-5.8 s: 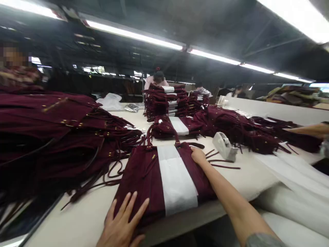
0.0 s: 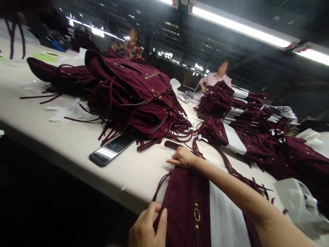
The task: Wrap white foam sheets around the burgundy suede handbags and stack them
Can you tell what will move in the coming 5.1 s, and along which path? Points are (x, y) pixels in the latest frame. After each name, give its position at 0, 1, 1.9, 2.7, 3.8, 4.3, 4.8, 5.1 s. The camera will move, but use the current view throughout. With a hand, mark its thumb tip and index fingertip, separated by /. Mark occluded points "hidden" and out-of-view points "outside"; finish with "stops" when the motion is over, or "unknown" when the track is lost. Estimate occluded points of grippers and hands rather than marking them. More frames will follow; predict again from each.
burgundy suede handbag with white foam band: (225, 215) (215, 216) (206, 219) hidden (206, 193) (230, 198) (232, 198) (219, 195)
right hand: (167, 161)/(178, 163) (175, 154)/(184, 158) (169, 148)/(169, 143) outside (260, 216)/(258, 212) outside outside outside

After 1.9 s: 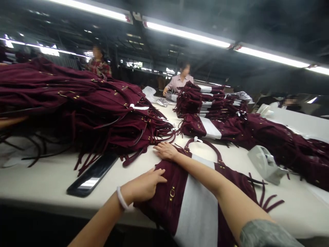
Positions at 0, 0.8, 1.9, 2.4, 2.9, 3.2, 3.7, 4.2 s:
burgundy suede handbag with white foam band: (199, 202) hidden (195, 180) (212, 177) (213, 176) (205, 178) (194, 177) (191, 189)
right hand: (155, 153)/(154, 148) (289, 226)/(279, 223) (239, 182)/(236, 180) (270, 217)/(263, 214) (276, 225)/(271, 233) (264, 226)/(259, 229) (253, 223)/(241, 216) (264, 223)/(264, 213)

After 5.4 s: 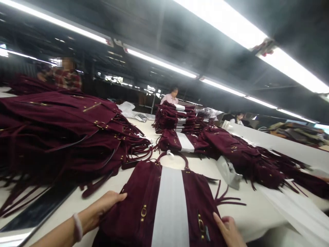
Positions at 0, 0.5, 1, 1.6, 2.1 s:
burgundy suede handbag with white foam band: (171, 204) (178, 205) (196, 137) (183, 139) (183, 138)
left hand: (133, 195)/(127, 202) (130, 198)/(131, 190) (160, 117)/(154, 111) (167, 133)/(165, 134) (165, 136)/(164, 136)

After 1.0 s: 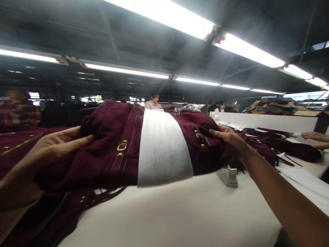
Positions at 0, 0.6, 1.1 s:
left hand: (95, 138)/(96, 128) (146, 145)/(145, 146) (145, 148)/(144, 148)
right hand: (208, 130)/(204, 126) (185, 138)/(188, 139) (183, 137)/(183, 135)

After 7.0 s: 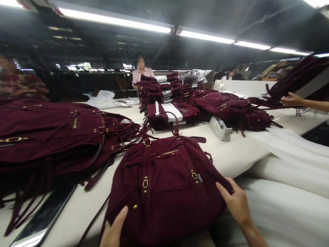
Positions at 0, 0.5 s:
burgundy suede handbag with gold buckles: (167, 184) (176, 169)
right hand: (218, 180)/(218, 178) (218, 165)/(221, 167)

